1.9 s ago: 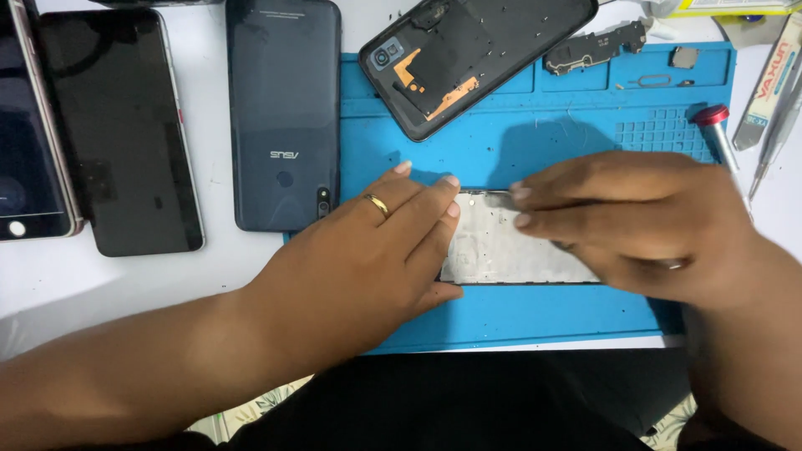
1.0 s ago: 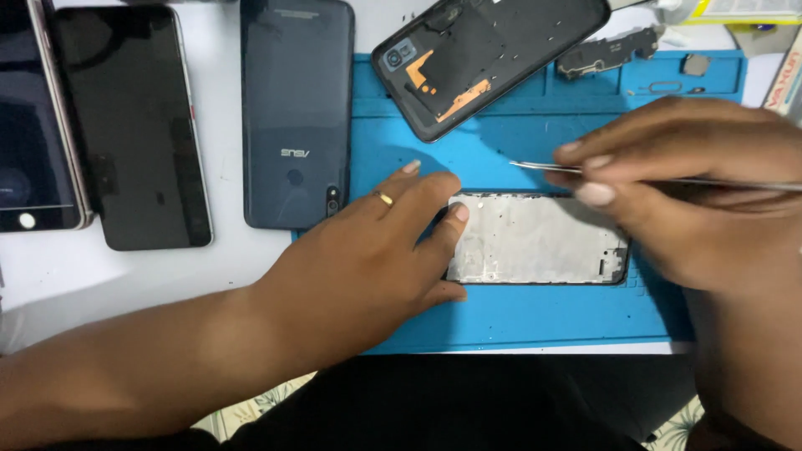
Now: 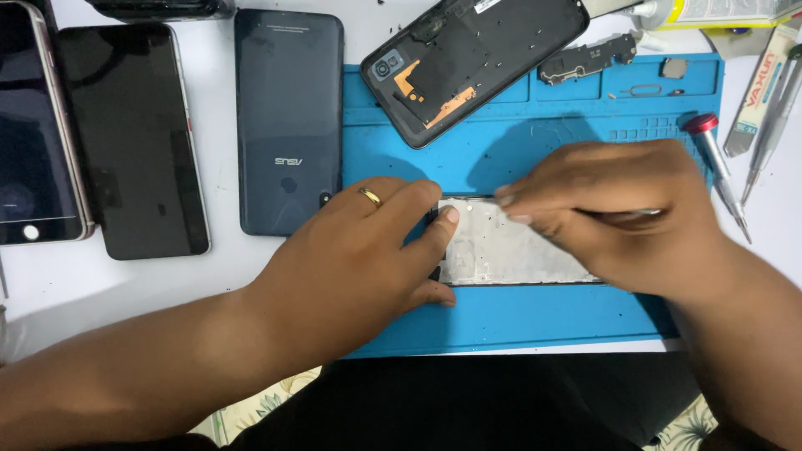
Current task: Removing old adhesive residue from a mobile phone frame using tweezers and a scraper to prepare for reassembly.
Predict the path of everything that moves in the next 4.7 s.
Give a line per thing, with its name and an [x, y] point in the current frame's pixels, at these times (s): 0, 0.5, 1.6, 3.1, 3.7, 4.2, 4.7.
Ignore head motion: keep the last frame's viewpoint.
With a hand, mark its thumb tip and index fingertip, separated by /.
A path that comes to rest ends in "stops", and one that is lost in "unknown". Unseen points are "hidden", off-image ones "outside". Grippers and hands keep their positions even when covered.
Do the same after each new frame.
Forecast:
curved metal tweezers: [576, 210] [630, 185] [607, 190] [581, 203] [596, 195] [588, 203] [581, 206]
right hand: [525, 214]/[507, 210] [566, 197]/[573, 181] [549, 207]/[543, 188] [532, 223]/[517, 216] [532, 206]/[532, 203] [531, 227]/[522, 216] [530, 220]/[521, 216]

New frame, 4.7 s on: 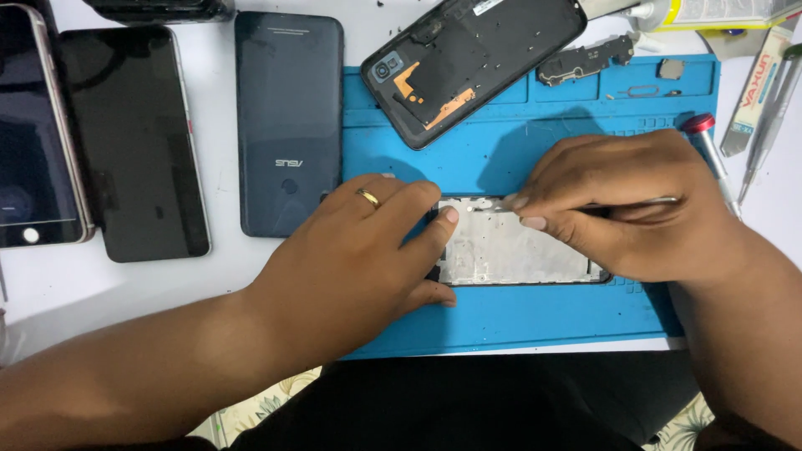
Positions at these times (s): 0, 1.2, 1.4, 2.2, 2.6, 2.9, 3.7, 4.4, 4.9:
phone frame with silver metal plate: [521, 242] [521, 243] [519, 246] [535, 256] stops
curved metal tweezers: [579, 207] [558, 215] [537, 216] [582, 215] [561, 229] [590, 216] [563, 228] [564, 221] [555, 208]
left hand: [446, 301]/[448, 215] [457, 293]/[428, 254] [452, 292]/[426, 253] [463, 311]/[432, 265] [461, 311]/[434, 264] [453, 315]/[436, 254] [462, 309]/[436, 260] [456, 314]/[445, 242] [456, 314]/[448, 244]
right hand: [528, 221]/[519, 217] [513, 219]/[496, 212] [496, 224]/[475, 217] [519, 219]/[515, 214] [514, 238]/[496, 231] [524, 217]/[518, 211] [507, 229]/[497, 213] [511, 238]/[489, 231] [507, 224]/[494, 217]

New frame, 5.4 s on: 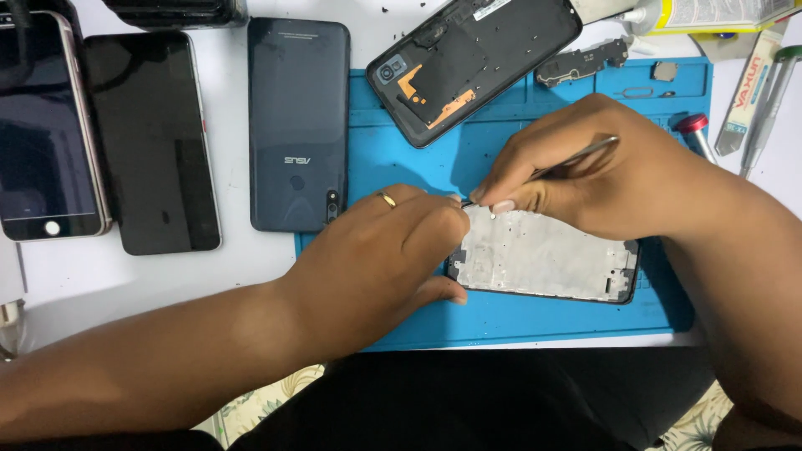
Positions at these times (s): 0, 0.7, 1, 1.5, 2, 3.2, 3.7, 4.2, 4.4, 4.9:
phone frame with silver metal plate: [543, 253] [542, 256] [540, 255] [545, 258] [545, 258] [551, 263] [518, 265] stops
curved metal tweezers: [541, 173] [535, 186] [579, 178] [586, 194] [566, 184] [561, 192] [569, 200] [605, 161] [679, 130] [658, 181]
left hand: [461, 303]/[447, 243] [462, 307]/[455, 231] [464, 312]/[459, 225] [442, 231]/[453, 250] [461, 233]/[463, 239] [451, 248]/[433, 237] [465, 301]/[476, 256] [450, 329]/[483, 265] [462, 314]/[489, 240] [458, 308]/[482, 228]
right hand: [498, 209]/[486, 205] [497, 227]/[478, 222] [522, 221]/[513, 205] [531, 233]/[550, 211] [519, 230]/[533, 194] [535, 213]/[517, 202] [537, 209]/[543, 183] [557, 187]/[569, 155] [711, 95]/[620, 140] [597, 184]/[619, 188]

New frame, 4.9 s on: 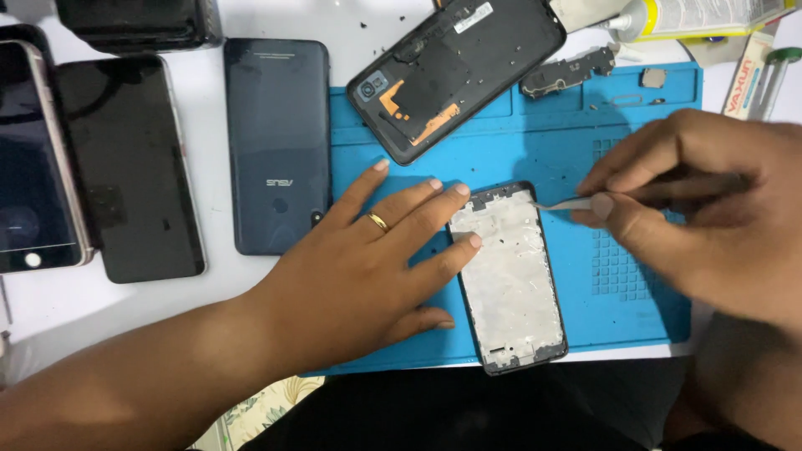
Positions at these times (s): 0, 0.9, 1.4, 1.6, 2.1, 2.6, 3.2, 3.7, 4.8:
curved metal tweezers: [645, 195] [639, 161] [604, 159] [640, 154] [615, 155] [611, 146] [613, 152] [607, 154] [622, 155]
right hand: [584, 198]/[606, 202] [590, 169]/[608, 172] [566, 180]/[572, 171] [600, 162]/[613, 158] [575, 171]/[588, 161] [575, 173]/[583, 162] [575, 175]/[587, 166] [582, 180]/[579, 172] [573, 178]/[580, 173]

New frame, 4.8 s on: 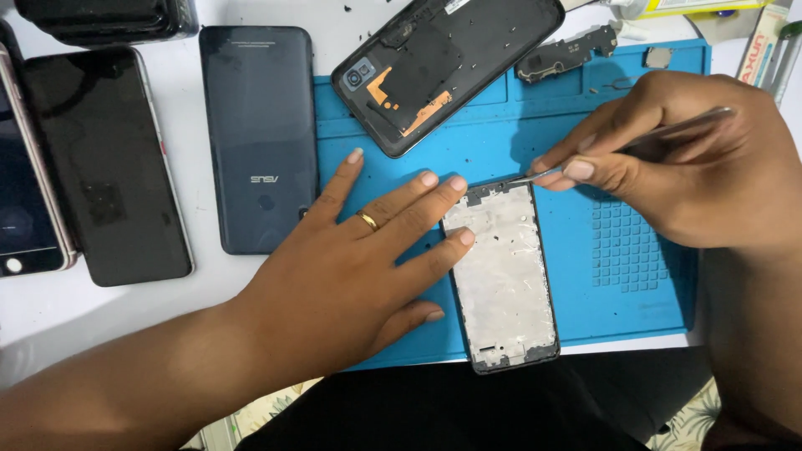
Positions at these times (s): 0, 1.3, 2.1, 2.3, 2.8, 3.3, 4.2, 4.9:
curved metal tweezers: [622, 145] [636, 145] [625, 148] [689, 130] [605, 263] [603, 240] [632, 175] [635, 167]
right hand: [570, 171]/[577, 164] [577, 165]/[569, 174] [583, 180]/[582, 174] [655, 153]/[614, 146] [571, 235]/[581, 238] [564, 218]/[577, 230] [564, 175]/[559, 187] [576, 178]/[577, 175]

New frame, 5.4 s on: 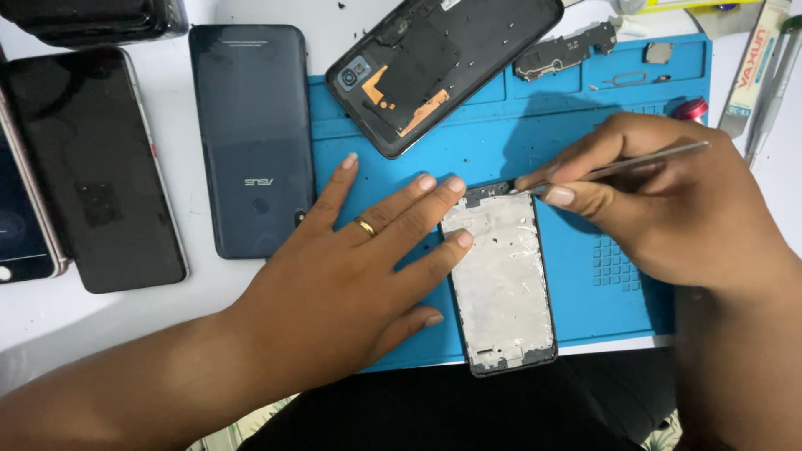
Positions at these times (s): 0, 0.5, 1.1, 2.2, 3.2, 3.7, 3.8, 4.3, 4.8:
curved metal tweezers: [608, 170] [630, 190] [622, 191] [641, 175] [632, 178] [617, 177] [617, 177] [618, 182] [620, 185]
right hand: [548, 189]/[553, 189] [566, 206]/[572, 203] [560, 202]/[569, 199] [569, 191]/[571, 185] [560, 189]/[571, 183] [550, 196]/[553, 193] [553, 197]/[557, 200] [552, 202]/[556, 196] [551, 204]/[553, 207]

